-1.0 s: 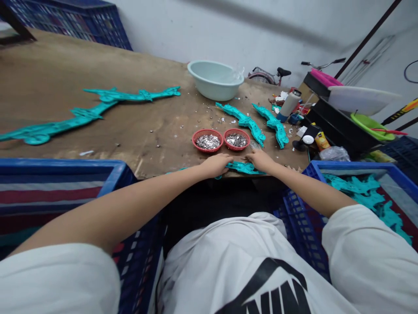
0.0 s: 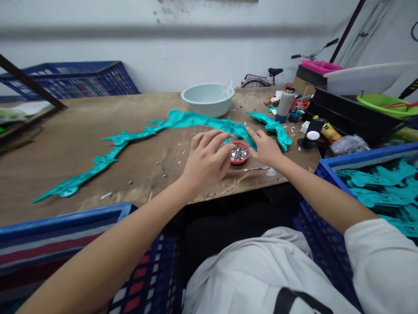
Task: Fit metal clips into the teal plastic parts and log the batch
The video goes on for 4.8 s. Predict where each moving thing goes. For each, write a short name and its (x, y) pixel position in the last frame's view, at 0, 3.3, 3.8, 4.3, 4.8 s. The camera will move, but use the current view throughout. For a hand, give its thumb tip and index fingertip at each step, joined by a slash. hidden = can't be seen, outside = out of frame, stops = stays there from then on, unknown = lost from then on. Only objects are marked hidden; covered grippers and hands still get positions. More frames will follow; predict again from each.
teal plastic part: (212, 123) (235, 122) stops
teal plastic part: (88, 174) (227, 185) (227, 180) (226, 180) (223, 184)
left hand: (230, 155)/(235, 151) (219, 183)/(223, 191) (215, 184)/(217, 187) (211, 183)/(215, 186) (208, 185)/(211, 187)
right hand: (248, 148)/(246, 129) (224, 163)/(223, 165) (216, 158)/(213, 162) (237, 157)/(237, 158) (244, 160)/(239, 163)

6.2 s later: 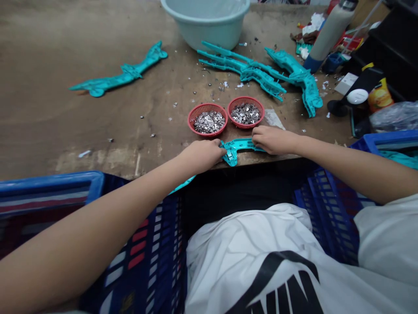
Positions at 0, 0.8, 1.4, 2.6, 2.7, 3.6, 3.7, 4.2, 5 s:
left hand: (220, 159)/(218, 158) (220, 158)/(220, 157) (220, 158)/(221, 157) (210, 125)/(209, 129) (209, 125)/(209, 128) (243, 149)/(242, 137) (239, 163)/(243, 142) (240, 172)/(250, 155) (235, 166)/(241, 148)
right hand: (255, 144)/(254, 147) (258, 141)/(253, 142) (255, 139)/(250, 139) (251, 140)/(251, 137) (251, 139)/(251, 138) (250, 135)/(244, 138) (254, 135)/(248, 139) (255, 149)/(252, 153) (265, 138)/(263, 136)

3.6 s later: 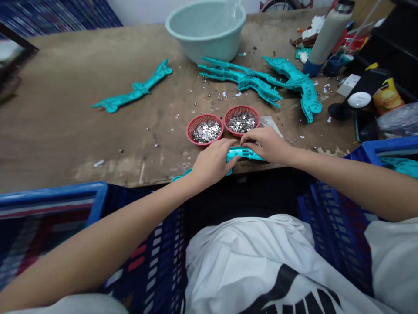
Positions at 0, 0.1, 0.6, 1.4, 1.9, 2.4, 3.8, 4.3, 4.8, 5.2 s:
teal plastic part: (231, 156) (230, 157) (228, 162) (222, 159) (218, 159) (218, 160) (219, 159) (215, 160) (221, 148) (198, 137)
thin metal tool: hidden hidden hidden (275, 154) (251, 146) (246, 151) (245, 139) (265, 147) (270, 146) (276, 146)
left hand: (238, 158)/(238, 146) (236, 171)/(240, 151) (237, 181)/(248, 163) (232, 174)/(239, 156) (234, 164)/(233, 143) (233, 162)/(237, 148) (230, 165)/(239, 152) (221, 179)/(235, 152) (205, 166)/(226, 148) (193, 147)/(202, 132)
right hand: (244, 144)/(238, 148) (249, 144)/(244, 148) (251, 157)/(248, 161) (261, 145)/(261, 144) (255, 149)/(250, 149) (248, 152)/(248, 155) (242, 146)/(242, 146) (269, 145)/(267, 147) (244, 153)/(234, 142) (230, 125)/(222, 124)

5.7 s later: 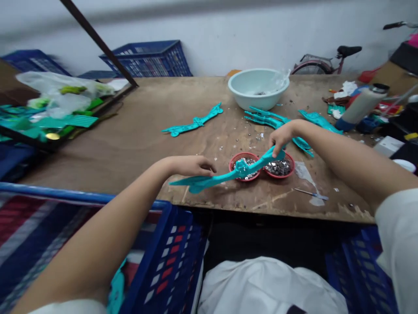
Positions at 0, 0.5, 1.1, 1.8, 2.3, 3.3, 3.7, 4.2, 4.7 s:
teal plastic part: (240, 170) (261, 155) (257, 189) (262, 192) hidden hidden hidden hidden hidden
teal plastic part: (196, 124) (192, 110) (184, 80) (275, 210) (255, 183) (260, 187) stops
right hand: (270, 163)/(276, 155) (297, 175)/(289, 169) (294, 207)/(286, 198) (316, 248)/(318, 242) (280, 196)/(278, 178) (276, 163)/(273, 163) (286, 176)/(282, 175) (290, 184)/(287, 187) (289, 183)/(284, 185)

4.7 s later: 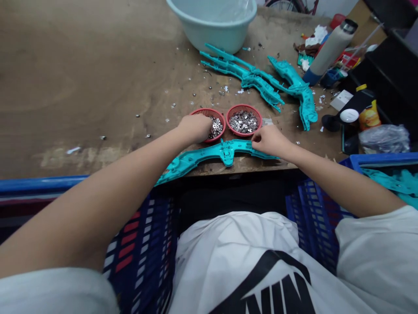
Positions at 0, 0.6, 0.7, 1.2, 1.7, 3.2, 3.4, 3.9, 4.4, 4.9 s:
left hand: (205, 131)/(206, 130) (238, 132)/(240, 130) (244, 134)/(243, 131) (246, 141)/(246, 134) (233, 159)/(241, 146) (237, 157)/(244, 140) stops
right hand: (255, 143)/(251, 146) (250, 133)/(245, 132) (247, 130)/(241, 124) (251, 133)/(245, 133) (247, 143)/(243, 145) (261, 149)/(256, 148) (263, 147)/(258, 148) (265, 137)/(261, 135) (255, 141)/(251, 140) (274, 139)/(271, 133)

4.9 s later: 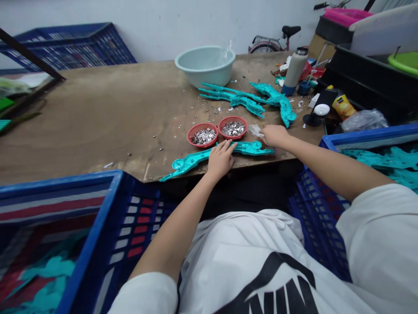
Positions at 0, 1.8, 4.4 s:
teal plastic part: (221, 152) outside hidden
right hand: (260, 138)/(258, 136) (399, 128)/(416, 81) (234, 110)/(225, 105)

